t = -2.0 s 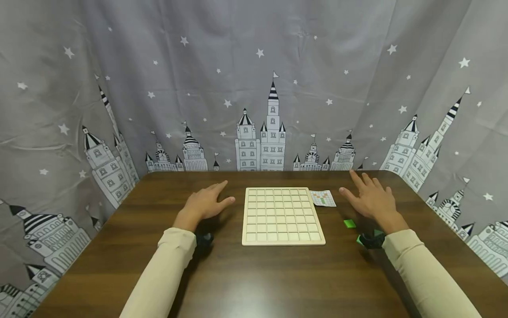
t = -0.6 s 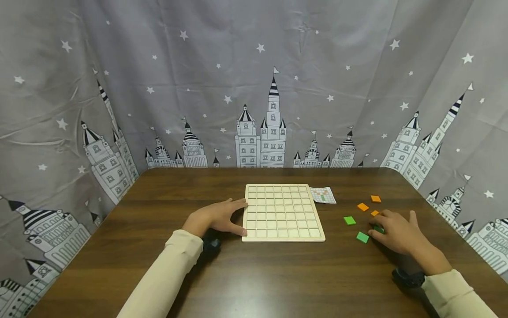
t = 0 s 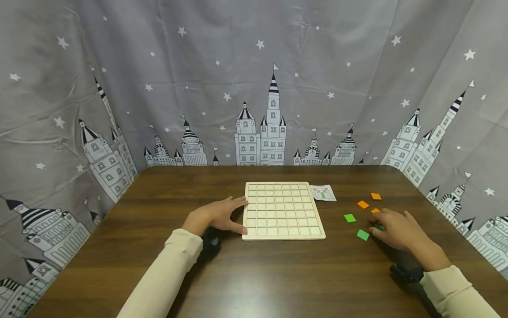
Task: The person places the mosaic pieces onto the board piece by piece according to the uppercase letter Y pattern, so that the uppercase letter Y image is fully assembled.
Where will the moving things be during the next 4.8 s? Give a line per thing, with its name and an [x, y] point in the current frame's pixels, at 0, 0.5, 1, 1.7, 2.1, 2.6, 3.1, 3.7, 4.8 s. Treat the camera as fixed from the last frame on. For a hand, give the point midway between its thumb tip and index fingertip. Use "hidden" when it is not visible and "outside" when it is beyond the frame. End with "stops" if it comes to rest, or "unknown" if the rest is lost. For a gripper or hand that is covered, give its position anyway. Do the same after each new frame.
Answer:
green square mosaic tile: [379, 228] [367, 220] [304, 207] [281, 222] stops
right hand: [360, 226] [354, 221] [293, 209] [270, 223] [270, 224] [269, 224] [270, 223] [301, 209] [337, 218]

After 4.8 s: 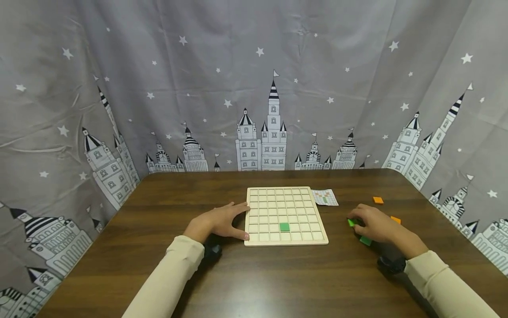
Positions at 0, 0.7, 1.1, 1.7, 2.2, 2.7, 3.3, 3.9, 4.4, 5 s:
lime green square mosaic tile: [352, 223] [341, 218] [311, 213] [281, 217] stops
green square mosaic tile: [365, 240] [365, 240] [365, 240] [365, 240] [365, 240] [365, 240] [365, 240] [365, 240] [366, 237] [363, 230]
right hand: [339, 222] [329, 218] [301, 213] [272, 218] [273, 218] [271, 218] [275, 214] [324, 216] [352, 237] [350, 231]

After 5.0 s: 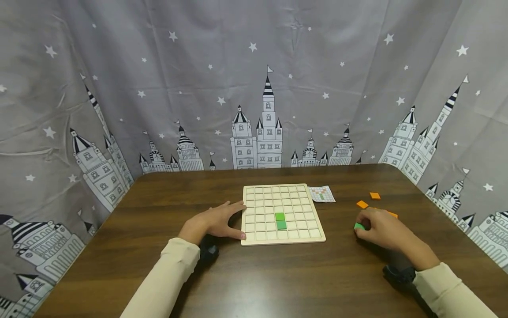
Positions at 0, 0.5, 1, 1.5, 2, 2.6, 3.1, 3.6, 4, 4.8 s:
green square mosaic tile: [360, 227] [314, 205] [282, 205] [277, 209] stops
orange square mosaic tile: [362, 204] [362, 204] [362, 204] [362, 204] [362, 204] hidden hidden [361, 204] [357, 202] [302, 189]
right hand: [347, 228] [303, 207] [270, 207] [267, 210] [268, 210] [295, 194] [345, 202] [352, 206] [348, 205] [293, 193]

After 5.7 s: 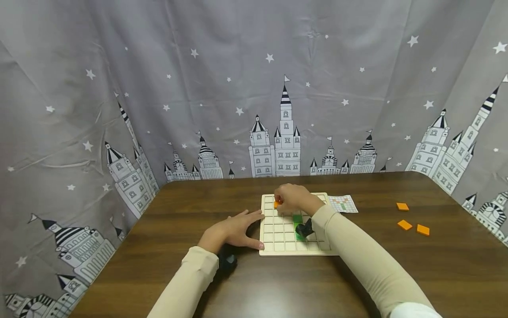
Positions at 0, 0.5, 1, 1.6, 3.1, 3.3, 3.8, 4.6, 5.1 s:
orange square mosaic tile: [404, 224] [404, 224] [404, 224] [404, 224] [404, 224] [404, 224] [401, 225] [347, 201] [307, 199]
right hand: [269, 206] [267, 206] [266, 207] [265, 206] [399, 228] [399, 229] [390, 227] [340, 204] [298, 202]

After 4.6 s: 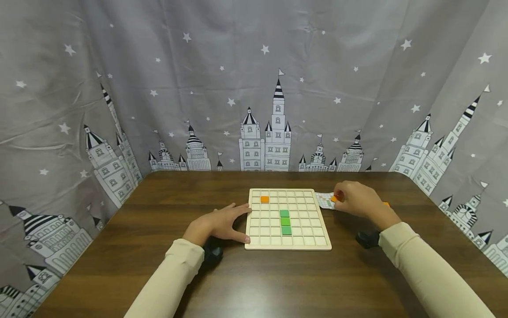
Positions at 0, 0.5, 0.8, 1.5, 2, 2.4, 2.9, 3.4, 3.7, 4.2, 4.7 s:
orange square mosaic tile: [334, 199] [296, 195] [280, 201] [273, 206] stops
orange square mosaic tile: [401, 228] [401, 228] [401, 228] [401, 228] [401, 228] [401, 228] [399, 226] [396, 224] [396, 225] [378, 209] [302, 201]
right hand: [327, 201] [287, 197] [270, 203] [264, 207] [264, 208] [289, 201] [363, 212] [382, 224] [384, 226] [366, 211] [292, 203]

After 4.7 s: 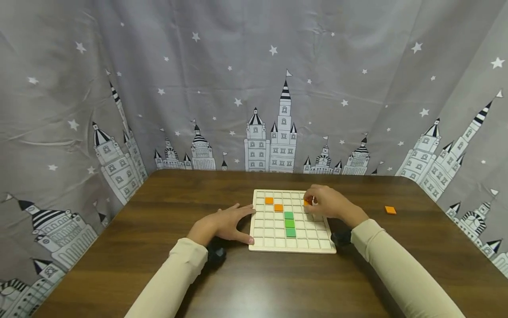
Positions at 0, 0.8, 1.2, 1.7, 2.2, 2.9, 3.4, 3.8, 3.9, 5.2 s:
orange square mosaic tile: [307, 203] [297, 208] stops
orange square mosaic tile: [391, 209] [391, 209] [391, 209] [391, 209] hidden hidden hidden hidden hidden [304, 199]
right hand: [297, 205] [286, 209] [284, 209] [286, 206] [335, 195] [372, 205] [382, 210] unknown

